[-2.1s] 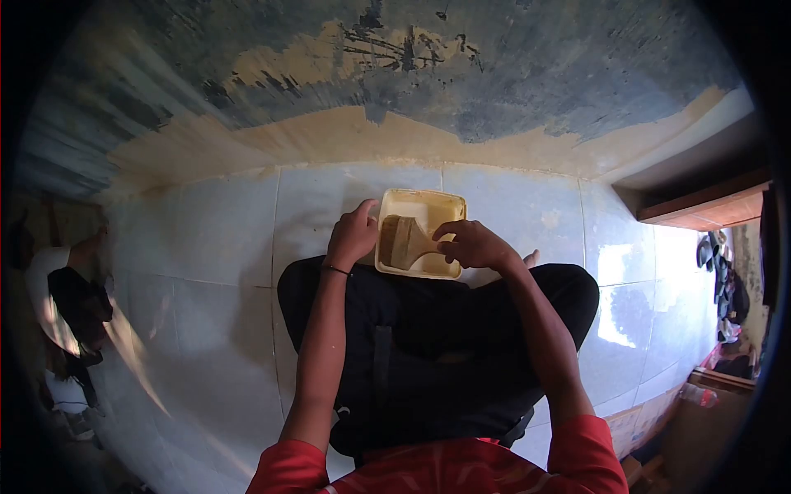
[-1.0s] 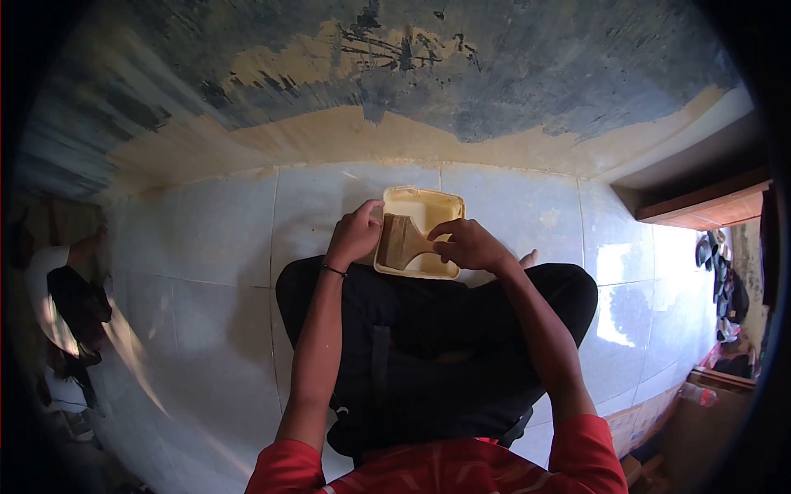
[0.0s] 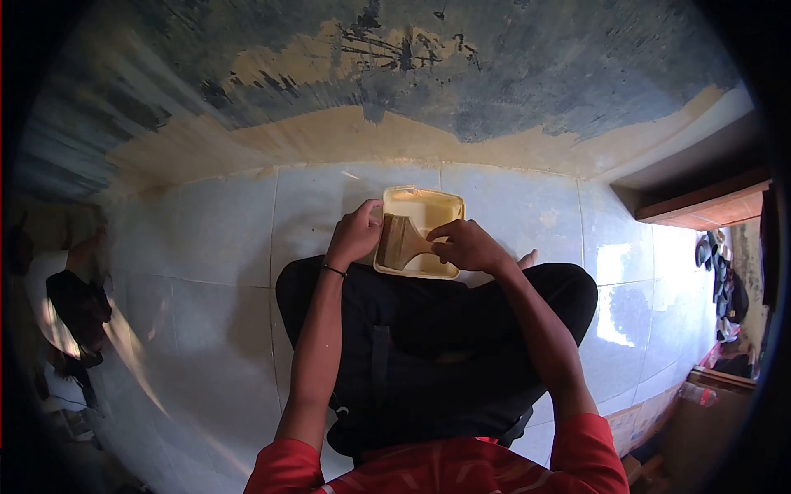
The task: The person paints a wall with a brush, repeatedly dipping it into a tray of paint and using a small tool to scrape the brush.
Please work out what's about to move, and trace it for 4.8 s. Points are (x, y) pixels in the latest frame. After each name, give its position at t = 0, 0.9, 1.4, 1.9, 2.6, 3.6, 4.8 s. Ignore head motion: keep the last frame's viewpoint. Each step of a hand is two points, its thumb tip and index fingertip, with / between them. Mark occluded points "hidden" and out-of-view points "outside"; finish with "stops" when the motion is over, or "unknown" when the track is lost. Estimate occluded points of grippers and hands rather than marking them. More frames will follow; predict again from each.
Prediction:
wide paintbrush with red-tipped handle: (415, 243) (426, 213) (432, 229) (424, 235) (418, 236) stops
left hand: (371, 222)/(380, 204) (360, 224)/(365, 212) (364, 226)/(367, 217) (367, 229)/(372, 221) (375, 230)/(378, 226) stops
right hand: (438, 246)/(431, 239) (462, 221)/(470, 221) (454, 241)/(461, 231) (447, 248)/(452, 239) (440, 249)/(439, 237) (438, 248)/(433, 231) (437, 249)/(433, 232)

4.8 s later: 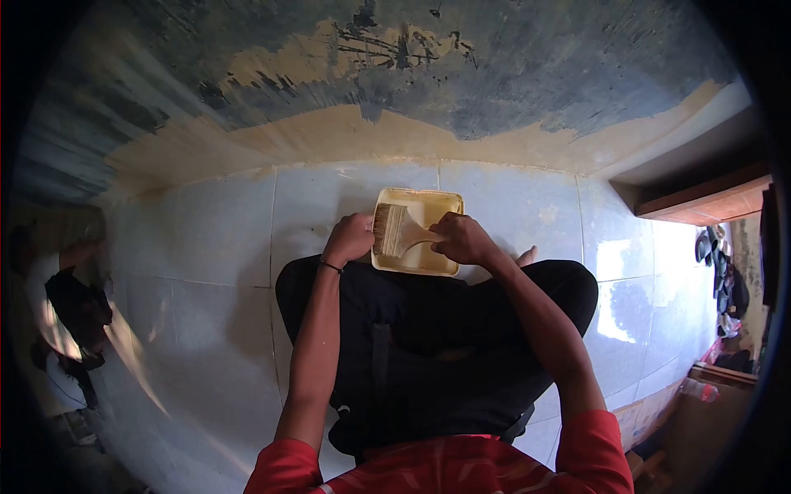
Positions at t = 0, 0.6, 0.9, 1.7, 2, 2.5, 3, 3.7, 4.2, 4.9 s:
right hand: (436, 247)/(432, 230) (452, 235)/(453, 230) (443, 243)/(448, 237) (439, 251)/(441, 246) (456, 246)/(457, 241) (443, 241)/(452, 239) (434, 250)/(441, 248) (445, 255)/(442, 249) (458, 239)/(453, 231) (447, 250)/(442, 241)

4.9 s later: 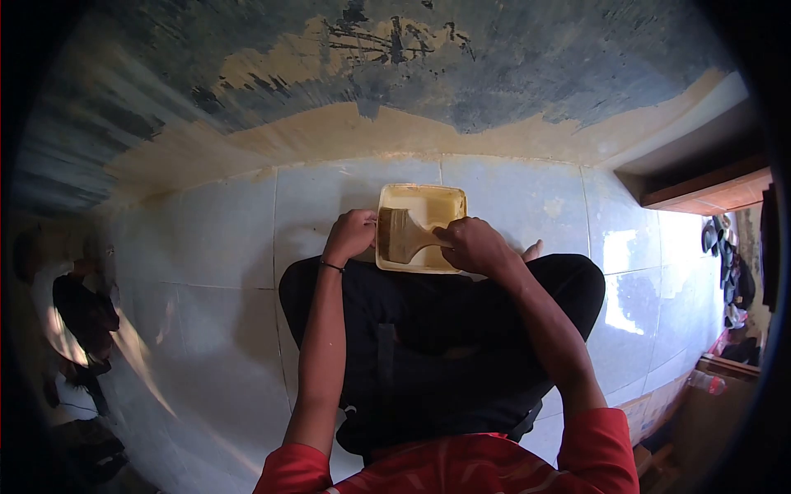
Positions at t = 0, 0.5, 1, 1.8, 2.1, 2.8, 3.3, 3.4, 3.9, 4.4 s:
wide paintbrush with red-tipped handle: (418, 236) (432, 197) (321, 185) (259, 153) (188, 121) hidden outside (459, 46) (441, 167) hidden
left hand: (370, 222)/(376, 220) (362, 222)/(361, 216) (318, 231)/(319, 235) (351, 239)/(352, 237) (350, 244)/(351, 241) (353, 246)/(345, 244) (363, 264)/(346, 258) (365, 266)/(348, 258) (358, 263)/(353, 259) (352, 253)/(354, 250)
right hand: (451, 247)/(445, 238) (460, 216)/(466, 207) (318, 192)/(316, 196) (257, 165)/(256, 172) (190, 134)/(190, 151) unknown

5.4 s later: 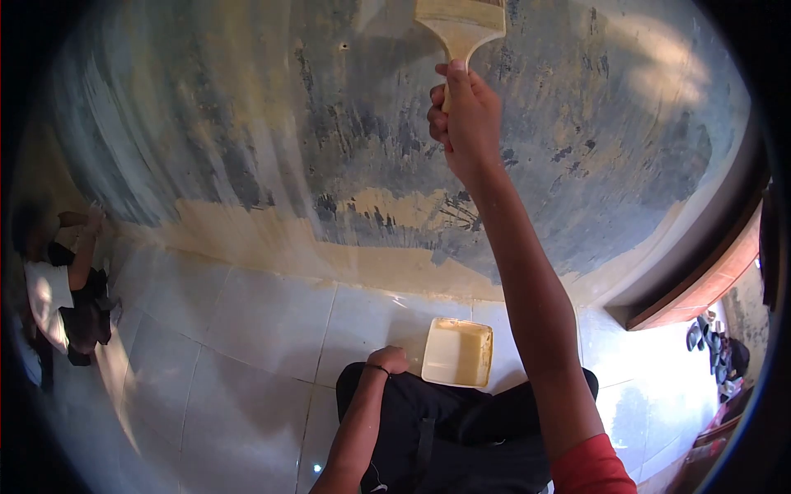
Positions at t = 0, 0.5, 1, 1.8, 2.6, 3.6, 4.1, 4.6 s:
wide paintbrush with red-tipped handle: (460, 35) (448, 158) (413, 206) (391, 9) (429, 214) (589, 305) (643, 229) (643, 96)
right hand: (457, 61)/(435, 71) (446, 191)/(427, 198) (412, 238)/(400, 243) (384, 36)/(365, 53) (435, 245)/(431, 255) (593, 321)/(590, 334) (643, 255)/(628, 253) (644, 124)/(621, 124)

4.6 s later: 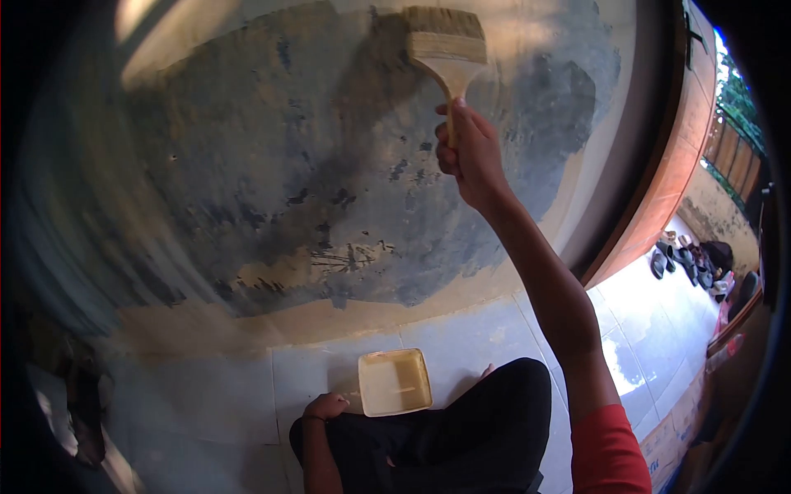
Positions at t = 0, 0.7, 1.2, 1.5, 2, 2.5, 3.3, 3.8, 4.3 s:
wide paintbrush with red-tipped handle: (452, 69) (379, 133) (412, 191) (439, 53) (443, 96) (439, 257) (493, 67) (474, 223) (529, 127)
left hand: (349, 404)/(343, 405) (349, 403)/(343, 404) (348, 404)/(344, 406) (349, 404)/(344, 404) (349, 404)/(344, 405) (349, 404)/(342, 405) (361, 417)/(349, 413) stops
right hand: (461, 100)/(437, 113) (382, 171)/(369, 186) (413, 227)/(400, 240) (446, 84)/(424, 105) (452, 129)/(434, 148) (444, 282)/(434, 297) (501, 91)/(481, 108) (482, 248)/(471, 262) (533, 157)/(516, 171)

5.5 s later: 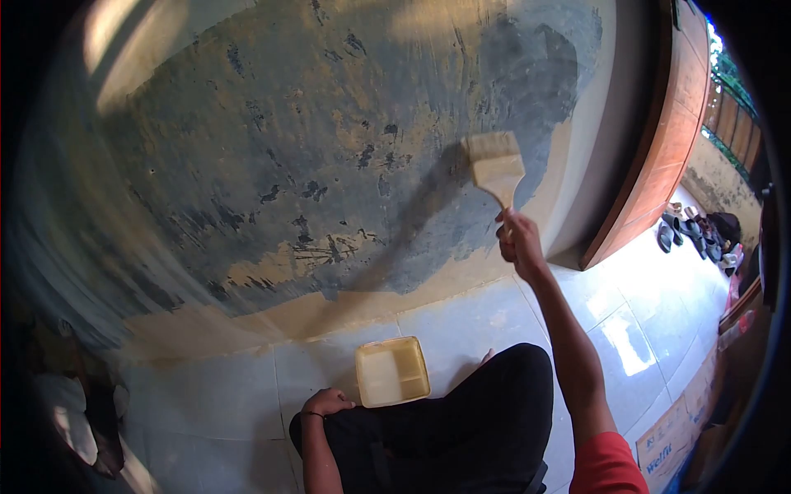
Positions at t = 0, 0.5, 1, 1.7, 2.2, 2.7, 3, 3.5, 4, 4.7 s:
wide paintbrush with red-tipped handle: (501, 179) (529, 39) (530, 140) (551, 139) (554, 95) (522, 227) (400, 286) (394, 354) (386, 345) (384, 364)
left hand: (355, 406)/(345, 403) (354, 406)/(344, 403) (354, 406)/(345, 403) (355, 407)/(345, 404) (354, 405)/(344, 402) (349, 406)/(343, 403) (343, 403)/(343, 399) (349, 386)/(344, 389) (353, 362)/(353, 364) (352, 364)/(352, 363)
right hand: (510, 206)/(498, 221) (540, 62)/(524, 78) (540, 165)/(527, 181) (559, 162)/(543, 175) (564, 117)/(549, 133) (525, 244)/(515, 259) (422, 306)/(428, 307) (407, 350)/(407, 346) (385, 341)/(389, 338) (380, 360)/(382, 349)

